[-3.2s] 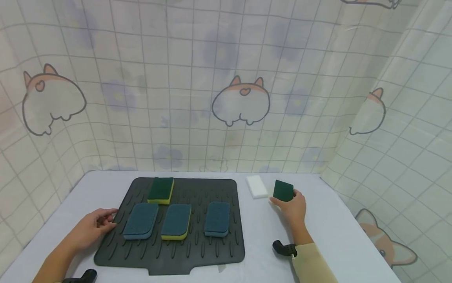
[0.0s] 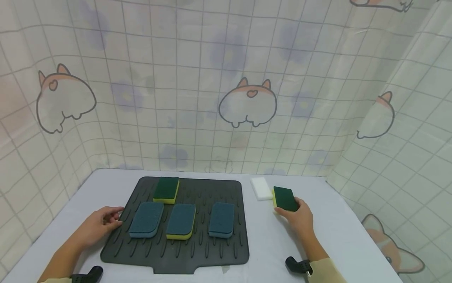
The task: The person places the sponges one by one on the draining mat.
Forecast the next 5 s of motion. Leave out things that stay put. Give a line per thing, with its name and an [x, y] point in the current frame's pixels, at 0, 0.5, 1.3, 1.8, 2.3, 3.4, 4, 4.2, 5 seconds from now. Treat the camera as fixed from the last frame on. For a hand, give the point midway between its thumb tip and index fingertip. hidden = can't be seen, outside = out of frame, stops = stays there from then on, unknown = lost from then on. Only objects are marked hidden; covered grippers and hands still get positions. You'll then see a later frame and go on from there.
green and yellow sponge: [285, 199] [283, 201] [278, 203] [276, 203] [270, 203] [254, 200] [249, 197] [247, 196] [239, 193]
right hand: [283, 201] [282, 203] [277, 203] [275, 203] [270, 203] [256, 201] [251, 198] [249, 197] [242, 194]

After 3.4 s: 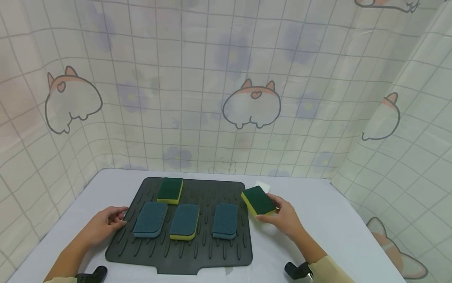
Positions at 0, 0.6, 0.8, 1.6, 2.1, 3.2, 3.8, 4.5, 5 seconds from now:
green and yellow sponge: [258, 201] [252, 198] [250, 197] [243, 194] [237, 191] [227, 187] [219, 186] [213, 185] [211, 185]
right hand: [260, 202] [254, 199] [253, 198] [245, 195] [240, 191] [229, 188] [222, 187] [216, 185] [214, 186]

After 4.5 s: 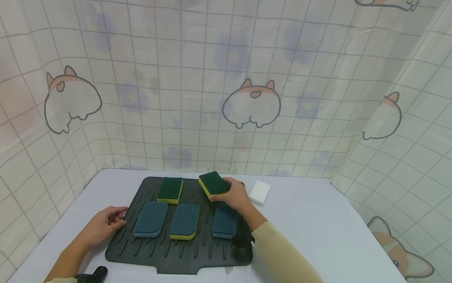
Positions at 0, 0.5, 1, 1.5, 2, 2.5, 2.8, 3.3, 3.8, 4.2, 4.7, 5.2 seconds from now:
green and yellow sponge: [213, 185] [211, 185] [210, 186] [209, 188] [209, 190] [206, 191] [205, 191] stops
right hand: [216, 185] [214, 185] [213, 186] [212, 189] [213, 191] [213, 191] [212, 192] [210, 193] [209, 194] [211, 191] [221, 185] [233, 182]

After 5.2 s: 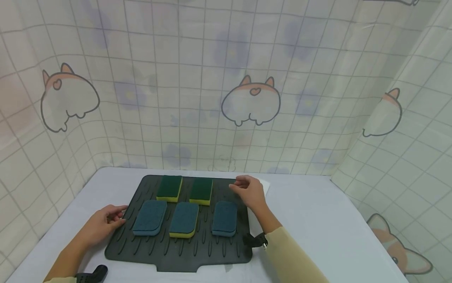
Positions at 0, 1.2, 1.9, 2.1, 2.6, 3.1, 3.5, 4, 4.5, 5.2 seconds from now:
right hand: [232, 181] [259, 189] [259, 190] [258, 191] [257, 190] [257, 190] stops

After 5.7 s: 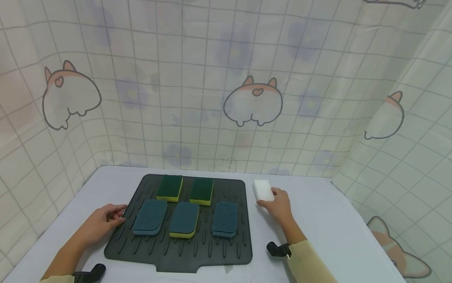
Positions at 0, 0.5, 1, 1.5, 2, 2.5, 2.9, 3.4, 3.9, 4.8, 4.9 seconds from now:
white sponge: [263, 191] [263, 189] [260, 189] [252, 190] [244, 190] [240, 189] [239, 189] [237, 190] [233, 191] stops
right hand: [264, 193] [264, 191] [260, 191] [253, 192] [246, 191] [242, 190] [240, 191] [241, 193] [239, 195] stops

